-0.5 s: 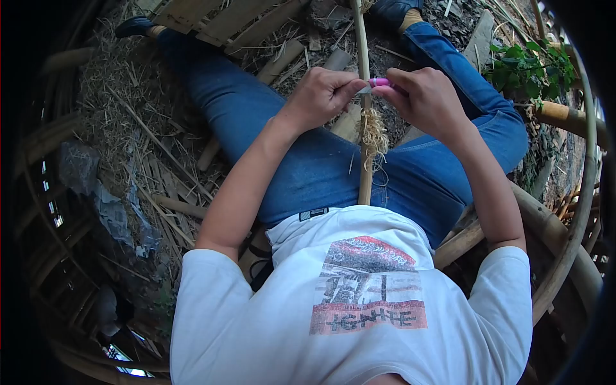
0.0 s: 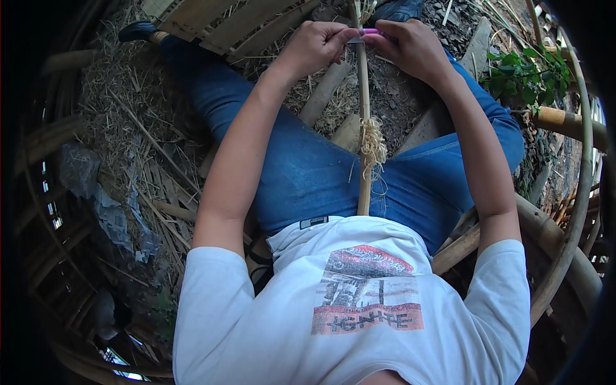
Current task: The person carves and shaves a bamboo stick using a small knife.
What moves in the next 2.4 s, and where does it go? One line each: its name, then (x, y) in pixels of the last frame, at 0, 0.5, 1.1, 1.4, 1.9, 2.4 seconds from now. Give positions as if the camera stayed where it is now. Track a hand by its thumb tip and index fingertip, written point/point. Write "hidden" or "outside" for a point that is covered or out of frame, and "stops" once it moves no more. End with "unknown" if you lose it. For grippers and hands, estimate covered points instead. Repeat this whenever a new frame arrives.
small knife with pink handle: (366, 33) (368, 54) (371, 67) (364, 42) (355, 38) (356, 63)
left hand: (355, 34)/(354, 42) (359, 54)/(353, 59) (360, 65)/(353, 68) (357, 38)/(349, 42) (347, 32)/(337, 41) (346, 64)/(343, 70)
right hand: (365, 38)/(376, 33) (367, 62)/(370, 60) (366, 72)/(371, 77) (362, 39)/(359, 43) (358, 35)/(354, 37) (358, 63)/(357, 64)

